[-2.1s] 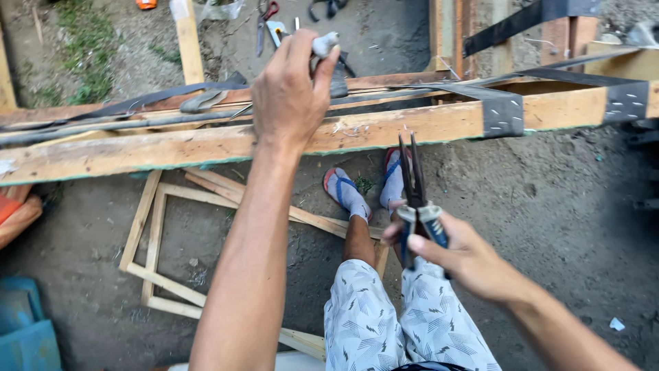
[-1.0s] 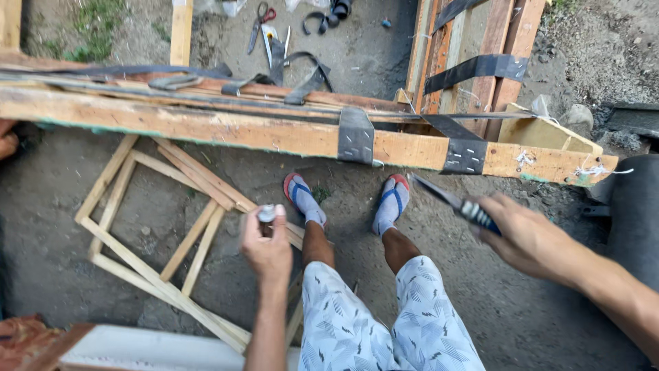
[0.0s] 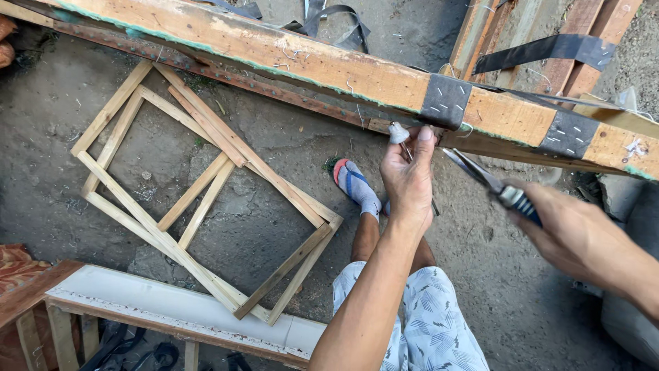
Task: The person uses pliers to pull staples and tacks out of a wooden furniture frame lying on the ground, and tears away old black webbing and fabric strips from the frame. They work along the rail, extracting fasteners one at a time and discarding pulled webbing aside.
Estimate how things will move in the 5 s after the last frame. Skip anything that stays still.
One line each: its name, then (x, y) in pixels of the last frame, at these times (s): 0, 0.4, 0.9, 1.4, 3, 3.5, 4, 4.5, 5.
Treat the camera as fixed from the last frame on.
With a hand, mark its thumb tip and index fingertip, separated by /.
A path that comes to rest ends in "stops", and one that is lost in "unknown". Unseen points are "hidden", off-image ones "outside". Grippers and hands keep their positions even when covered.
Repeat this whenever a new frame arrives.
blue-handled long-nose pliers: (502, 192) (514, 163) (496, 175) (523, 153) (522, 132) (520, 118) (519, 104) (517, 90) (519, 79)
screwdriver with white-capped handle: (410, 157) (428, 183) (457, 184) (477, 168) (482, 155) (448, 153) (439, 132) (420, 168) (411, 155)
left hand: (426, 133)/(425, 130) (447, 166)/(449, 169) (462, 164)/(479, 150) (491, 141)/(494, 131) (503, 121)/(511, 119) (472, 120)/(470, 128) (467, 103)/(459, 104) (427, 142)/(437, 151) (420, 128)/(427, 130)
right hand: (511, 224)/(512, 200) (537, 193)/(539, 155) (516, 179)/(485, 206) (536, 205)/(554, 160) (549, 174)/(570, 116) unknown

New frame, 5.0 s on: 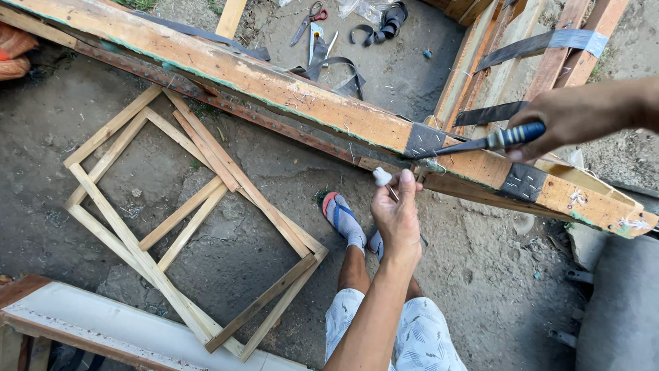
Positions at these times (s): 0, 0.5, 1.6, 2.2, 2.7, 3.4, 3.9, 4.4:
blue-handled long-nose pliers: (491, 142) (487, 125) (624, 56) (465, 216) (472, 208) (488, 204) (501, 203) (458, 223)
screwdriver with white-capped handle: (396, 199) (402, 201) (429, 212) (432, 230) (455, 225) (457, 221) (465, 221) (421, 223)
left hand: (405, 176)/(412, 178) (411, 180)/(420, 182) (441, 192)/(450, 191) (438, 212)/(452, 214) (477, 207)/(472, 192) (473, 194)/(486, 202) (478, 195)/(491, 214) (441, 207)/(443, 226)
right hand: (506, 167)/(522, 159) (532, 102)/(517, 63) (641, 88)/outside (516, 237)/(537, 217) (502, 244)/(528, 221) (510, 245)/(501, 200) (534, 239)/(536, 189) (475, 265)/(474, 254)

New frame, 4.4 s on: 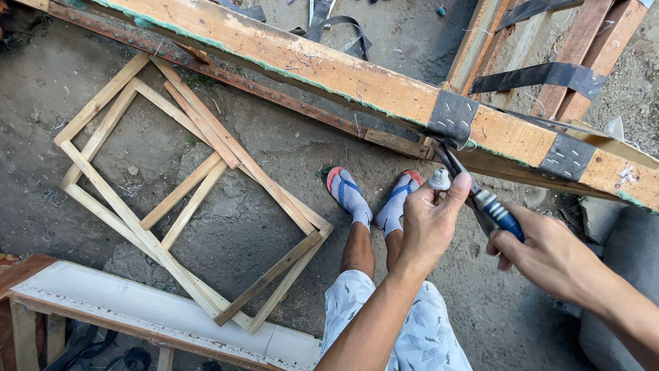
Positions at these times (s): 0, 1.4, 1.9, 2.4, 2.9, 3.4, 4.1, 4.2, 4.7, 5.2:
blue-handled long-nose pliers: (479, 196) (491, 177) (499, 166) (503, 165) (508, 168) (506, 168) (499, 158) (503, 156) (496, 155) (442, 179)
screwdriver with white-capped handle: (441, 198) (458, 179) (460, 183) (458, 176) (473, 190) (466, 190) (468, 172) (469, 170) (436, 175) (428, 143)
black webbing strip: (452, 116) (452, 116) (452, 116) (452, 116) (452, 116) (450, 114) (446, 108) (448, 104) (442, 102) (438, 98)
left hand: (464, 180)/(465, 200) (467, 146)/(482, 155) (479, 159)/(491, 159) (488, 145)/(477, 164) (488, 164)/(494, 154) (492, 159)/(494, 157) (497, 144)/(496, 158) (498, 141)/(500, 155) (467, 152)/(463, 156) (444, 137)/(447, 116)
right hand: (497, 240)/(495, 229) (516, 213)/(531, 186) (546, 180)/(511, 208) (524, 190)/(538, 164) (537, 167)/(514, 195) (522, 198)/(539, 159) (511, 206)/(536, 153) (523, 200)/(544, 136) (508, 184)/(503, 199) (432, 184)/(429, 186)

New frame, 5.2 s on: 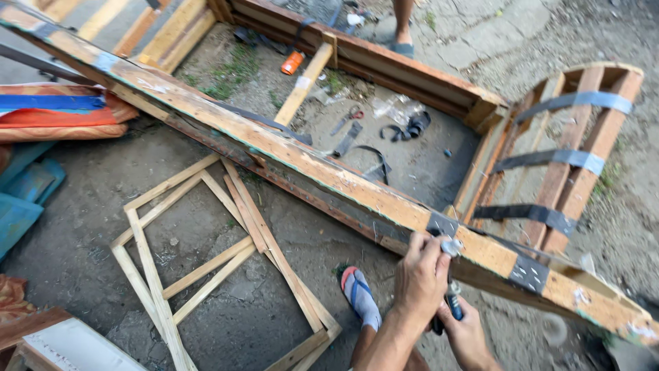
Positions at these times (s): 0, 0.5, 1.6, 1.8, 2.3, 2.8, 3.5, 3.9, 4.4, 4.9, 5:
blue-handled long-nose pliers: (450, 294) (485, 283) (593, 239) (598, 255) (565, 276) (525, 260) (482, 261) (488, 261) (489, 260) (486, 245) (484, 238)
screwdriver with white-capped handle: (435, 258) (423, 247) (419, 198) (429, 215) (417, 239) (412, 211) (393, 188) (388, 182) stops
black webbing strip: (443, 225) (440, 221) (445, 236) (450, 238) (441, 224) (445, 231) (444, 230) (444, 231) (441, 231) stops
left hand: (447, 255)/(448, 239) (450, 245)/(449, 227) (448, 214)/(440, 214) (458, 246)/(453, 228) (432, 284)/(451, 251) (435, 228)/(433, 219) (437, 206)/(421, 195) (428, 191)/(412, 184) (426, 196)/(411, 190) (425, 190)/(411, 185) (424, 189)/(410, 184)
right hand: (441, 297)/(438, 299) (468, 292)/(479, 280) (560, 241)/(566, 218) (557, 256)/(566, 232) (571, 296)/(572, 270) (574, 292)/(564, 261) (490, 280)/(501, 265) (485, 273)/(512, 298) (506, 280)/(516, 268) (504, 268)/(499, 240) (502, 246)/(498, 227)

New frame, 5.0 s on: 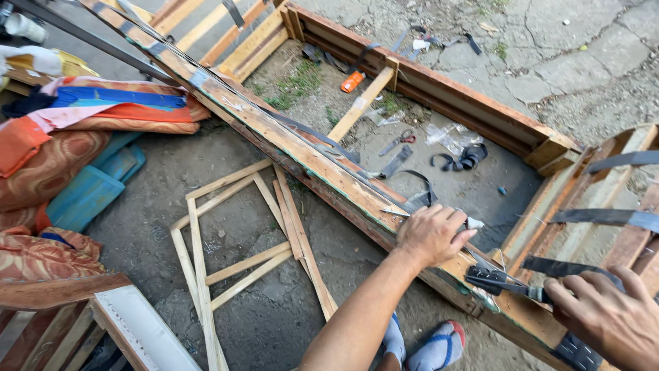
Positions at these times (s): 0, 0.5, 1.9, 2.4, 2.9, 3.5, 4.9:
blue-handled long-nose pliers: (532, 293) (530, 289) (527, 301) (531, 311) (531, 309) (535, 304) (533, 320)
screwdriver with white-capped handle: (435, 218) (435, 217) (426, 225) (427, 231) stops
left hand: (473, 232)/(459, 224) (473, 231)/(459, 223) (468, 240)/(453, 231) (469, 246)/(455, 235) stops
right hand: (552, 306)/(550, 284) (551, 300)/(535, 270) (548, 336)/(555, 342) (545, 330)/(571, 332) (547, 323)/(541, 333) (556, 342)/(559, 333) (547, 340)/(560, 329)

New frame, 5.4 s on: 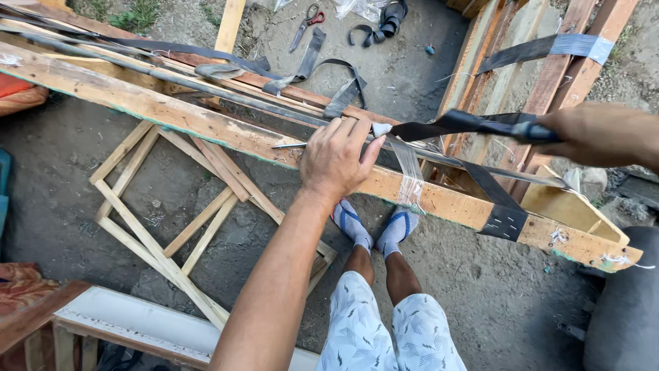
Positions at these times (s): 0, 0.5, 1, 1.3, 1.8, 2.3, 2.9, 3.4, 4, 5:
blue-handled long-nose pliers: (517, 130) (612, 241) (445, 233) (438, 244) (421, 236) (416, 244) (409, 231) (447, 226) (422, 221) (422, 216)
screwdriver with white-capped handle: (335, 137) (338, 134) (342, 131) (341, 128) (340, 126) (342, 127) (342, 126) (344, 127) (346, 127) (334, 112)
black webbing strip: (427, 128) (408, 112) stops
left hand: (383, 139)/(366, 132) (384, 136)/(369, 129) (390, 136)/(373, 128) (389, 134)/(376, 123) (388, 131)/(376, 122) (388, 131)/(375, 120) (390, 132)/(377, 120) (390, 132)/(379, 120) (391, 131)/(379, 119) (381, 116)/(367, 107)
right hand: (542, 154)/(554, 156) (565, 259)/(550, 249) (446, 276)/(430, 255) (429, 276)/(420, 259) (409, 243)/(415, 245) (397, 267)/(393, 259) (398, 236)/(409, 236) (445, 249)/(455, 224) (405, 240)/(414, 243) (424, 242)/(433, 240)

